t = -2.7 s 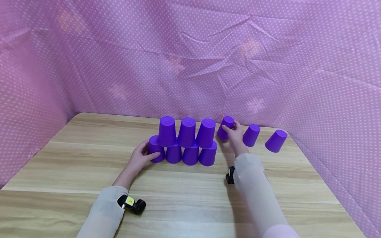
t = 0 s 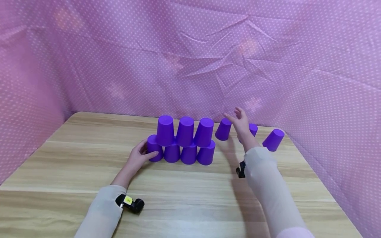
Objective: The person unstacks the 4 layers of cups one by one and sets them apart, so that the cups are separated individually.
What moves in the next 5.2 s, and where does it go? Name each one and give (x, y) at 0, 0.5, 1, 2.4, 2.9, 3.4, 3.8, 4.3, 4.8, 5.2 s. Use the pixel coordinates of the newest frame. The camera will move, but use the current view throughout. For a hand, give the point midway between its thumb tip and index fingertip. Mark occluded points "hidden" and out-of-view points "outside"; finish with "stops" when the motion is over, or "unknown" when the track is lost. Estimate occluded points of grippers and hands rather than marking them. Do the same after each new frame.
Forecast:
purple plastic cup: (204, 133) (204, 133) (204, 133) (204, 133) (205, 133) (216, 131) (228, 130) (241, 134) (257, 142) (271, 147)
right hand: (228, 111) (227, 110) (223, 114) (204, 130) (206, 130) (216, 128) (227, 127) (241, 131) (256, 139) (271, 143)

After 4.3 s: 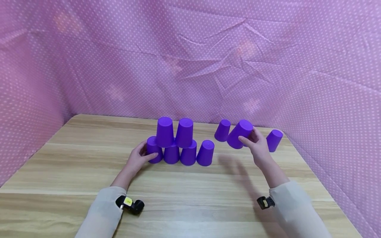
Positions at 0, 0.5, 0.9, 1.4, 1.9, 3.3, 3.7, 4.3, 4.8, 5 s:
purple plastic cup: (240, 134) (255, 143) (270, 147) (285, 149) (296, 150) (299, 154) stops
right hand: (239, 131) (254, 139) (269, 143) (284, 146) (295, 145) (297, 148) unknown

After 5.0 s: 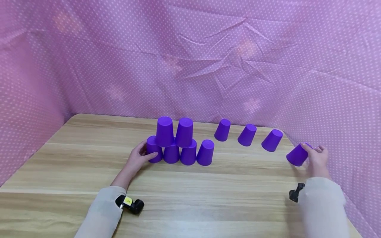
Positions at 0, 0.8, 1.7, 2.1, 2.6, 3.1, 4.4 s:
right hand: (307, 143) (310, 132) (293, 122) (280, 120) (265, 122) (250, 123) (218, 127)

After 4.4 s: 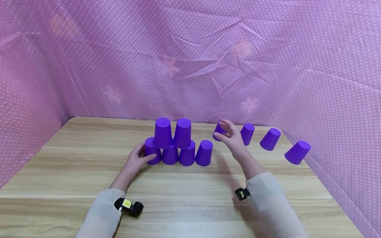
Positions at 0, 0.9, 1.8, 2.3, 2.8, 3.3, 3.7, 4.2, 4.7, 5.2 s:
purple plastic cup: (182, 134) (182, 134) (182, 133) (182, 133) (188, 130) (197, 122) (203, 118) (204, 119) (203, 122) (200, 126)
right hand: (216, 127) (194, 127) (182, 126) (180, 127) (187, 124) (197, 117) (203, 112) (204, 113) (203, 116) (200, 120)

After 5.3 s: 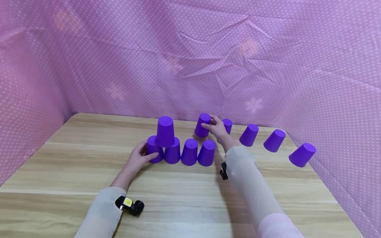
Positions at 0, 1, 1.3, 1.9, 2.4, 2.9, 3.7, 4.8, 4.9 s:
right hand: (202, 120) (201, 125) (201, 125) (202, 124) (206, 119) (208, 110) (191, 106) (166, 125) (165, 126)

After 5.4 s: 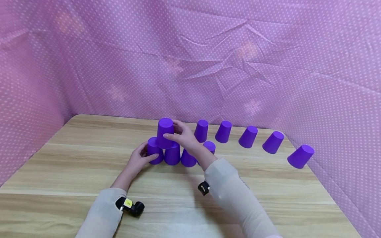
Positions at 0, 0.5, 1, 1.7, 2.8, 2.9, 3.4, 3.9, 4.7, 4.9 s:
purple plastic cup: (166, 133) (165, 133) (169, 130) (182, 127) (222, 132) (224, 132) (239, 138) (251, 145) (276, 154) (279, 154)
right hand: (164, 127) (163, 127) (168, 124) (183, 121) (223, 127) (226, 128) (239, 134) (251, 141) (276, 149) (280, 150)

